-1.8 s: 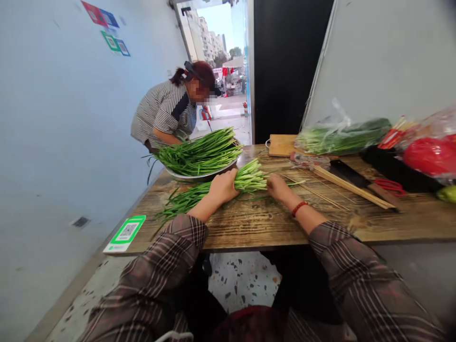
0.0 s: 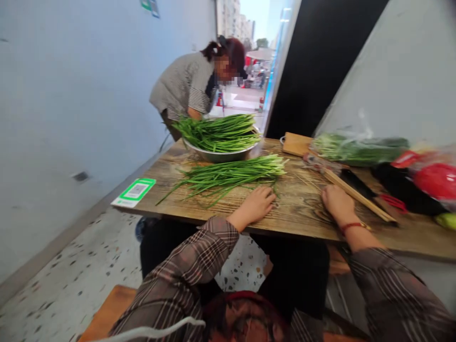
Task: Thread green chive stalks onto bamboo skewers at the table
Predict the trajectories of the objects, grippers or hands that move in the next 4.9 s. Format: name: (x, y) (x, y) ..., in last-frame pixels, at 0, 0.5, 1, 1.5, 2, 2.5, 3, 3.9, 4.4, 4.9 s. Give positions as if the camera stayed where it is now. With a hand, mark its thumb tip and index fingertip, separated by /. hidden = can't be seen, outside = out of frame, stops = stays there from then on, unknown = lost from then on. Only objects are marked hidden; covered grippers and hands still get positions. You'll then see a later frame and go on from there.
bamboo skewer: (313, 182) (329, 180) (344, 178) (302, 167) (310, 160) (322, 151) (316, 139) (282, 169) (279, 168) (283, 165)
green chive stalk: hidden hidden hidden hidden (242, 167) (339, 130) (268, 138) (243, 182) (236, 174) (234, 174)
left hand: (275, 207)/(276, 199) (276, 202)/(273, 196) (268, 190)/(266, 178) (270, 171)/(268, 153) (258, 178)/(261, 158) (257, 178)/(261, 158) (280, 155)/(268, 130) (207, 162)/(232, 189) (224, 179)/(221, 177) (265, 166)/(267, 165)
right hand: (326, 192)/(325, 195) (319, 201)/(315, 200) (332, 173)/(326, 171) (291, 157)/(290, 157) (286, 156)/(288, 158) (379, 142)/(377, 139) (302, 145)/(296, 144) (267, 165)/(268, 166) (265, 166)/(266, 168) (269, 167)/(268, 169)

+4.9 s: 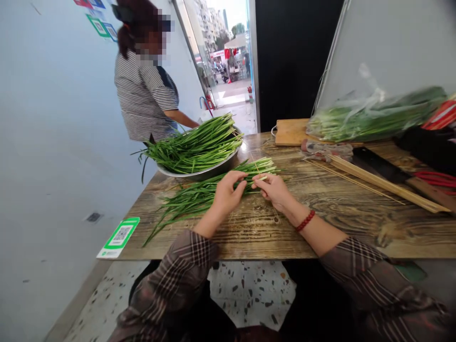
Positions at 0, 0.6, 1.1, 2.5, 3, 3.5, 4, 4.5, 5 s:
bamboo skewer: (270, 186) (285, 191) (276, 227) (293, 233) (294, 234) (295, 235) stops
green chive stalk: (210, 201) (214, 206) (213, 208) (221, 208) (220, 208) (221, 209) (222, 212) (226, 215) (226, 213)
left hand: (245, 182)/(249, 178) (254, 187)/(257, 189) (256, 185)/(258, 191) (261, 193)/(262, 194) (260, 193)/(262, 195) (261, 193)/(262, 196) (269, 201)/(270, 204) (255, 185)/(254, 183) (255, 184)/(256, 187)
right hand: (252, 180)/(254, 180) (279, 179)/(279, 178) (268, 213)/(262, 216) (271, 200)/(264, 192) (271, 202)/(263, 193) (271, 200)/(270, 183) (270, 198)/(273, 197) (269, 198)/(268, 197) (270, 198)/(268, 196)

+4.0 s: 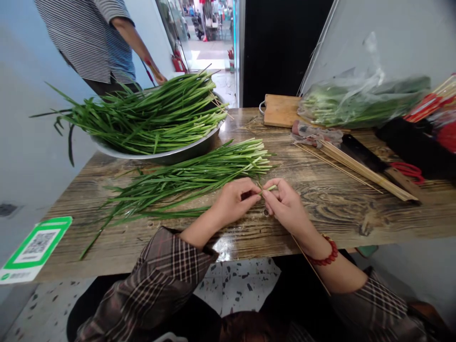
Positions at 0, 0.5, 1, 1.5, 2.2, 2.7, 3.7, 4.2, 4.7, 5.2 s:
green chive stalk: hidden hidden hidden hidden (187, 197) (185, 195) (196, 201) stops
left hand: (261, 195)/(263, 199) (242, 173)/(240, 171) (243, 173)/(244, 176) (241, 178)/(242, 180) (241, 181)/(242, 184) (242, 167)/(239, 169) (254, 180)/(256, 180) (254, 182)/(258, 182) stops
right hand: (263, 191)/(265, 189) (262, 192)/(259, 189) (263, 192)/(260, 188) (264, 191)/(261, 188) (264, 192)/(261, 188) (264, 191)/(261, 188) (265, 192)/(259, 184) (265, 191)/(259, 182) (264, 193)/(257, 184) (265, 191)/(263, 173)

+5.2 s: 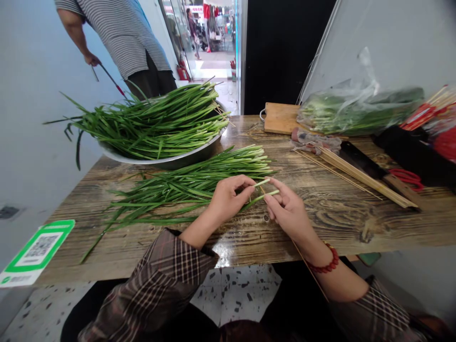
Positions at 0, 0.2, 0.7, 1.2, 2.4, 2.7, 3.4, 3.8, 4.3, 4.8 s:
bamboo skewer: (291, 240) (291, 240) (292, 241) (291, 239) (287, 250) (282, 257) (283, 266) (289, 257) (293, 243) (294, 242)
green chive stalk: (198, 206) (198, 207) (203, 215) (203, 216) (200, 212) (199, 210) (194, 212) (195, 214) (198, 213) (200, 213)
green chive stalk: hidden hidden hidden hidden hidden hidden hidden (186, 205) (195, 203) (197, 203)
left hand: (254, 188)/(257, 189) (256, 189)/(259, 193) (244, 186)/(249, 187) (234, 200)/(236, 201) (248, 186)/(251, 188) (254, 192)/(257, 194) (243, 185)/(252, 178) (245, 185)/(248, 186) (250, 188)/(255, 187) (254, 190)/(256, 189)
right hand: (265, 196)/(263, 179) (265, 196)/(265, 177) (264, 197)/(265, 195) (263, 198)/(265, 196) (272, 193)/(263, 186) (267, 193)/(263, 191) (285, 196)/(283, 190) (267, 211)/(266, 206) (262, 197)/(258, 192) (264, 197)/(258, 191)

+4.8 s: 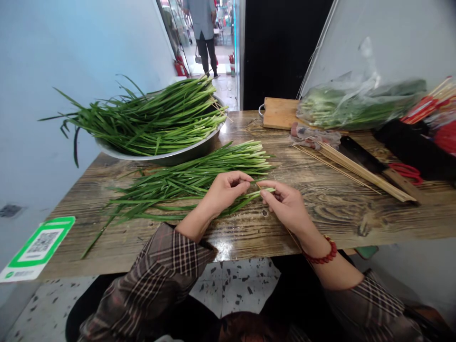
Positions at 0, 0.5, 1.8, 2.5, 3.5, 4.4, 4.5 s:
bamboo skewer: (291, 236) (291, 236) (290, 237) (290, 238) (290, 236) (287, 233) (283, 239)
green chive stalk: (195, 199) (195, 199) (195, 203) (196, 205) (197, 206) stops
left hand: (252, 185)/(254, 184) (251, 185)/(255, 186) (252, 186)/(252, 186) (253, 188)/(254, 189) (259, 192)/(262, 193) (261, 190)/(254, 204) (263, 196)/(261, 206)
right hand: (261, 193)/(256, 187) (261, 194)/(262, 174) (261, 196)/(256, 189) (262, 195)/(256, 188) (261, 194)/(264, 182) (260, 193)/(264, 199) (261, 191)/(266, 192)

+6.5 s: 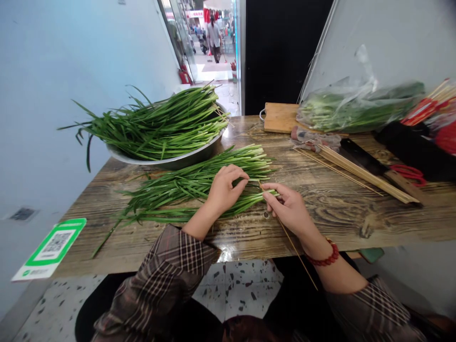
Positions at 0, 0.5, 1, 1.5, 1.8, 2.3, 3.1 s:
bamboo skewer: (287, 236) (288, 236) (290, 236) (290, 236) (291, 237) (290, 237) (288, 247)
green chive stalk: (195, 195) (197, 197) (197, 198) (198, 198) (198, 198) (202, 208) (200, 212)
left hand: (247, 181)/(249, 182) (252, 182)/(254, 185) (252, 185)/(253, 185) (251, 185)/(253, 185) (252, 185)/(253, 186) (258, 194)/(261, 196) (247, 188)/(249, 190)
right hand: (263, 194)/(260, 189) (262, 197)/(256, 187) (263, 197)/(256, 187) (263, 197)/(257, 188) (264, 195)/(264, 175) (262, 196)/(261, 189) (264, 215)/(262, 209)

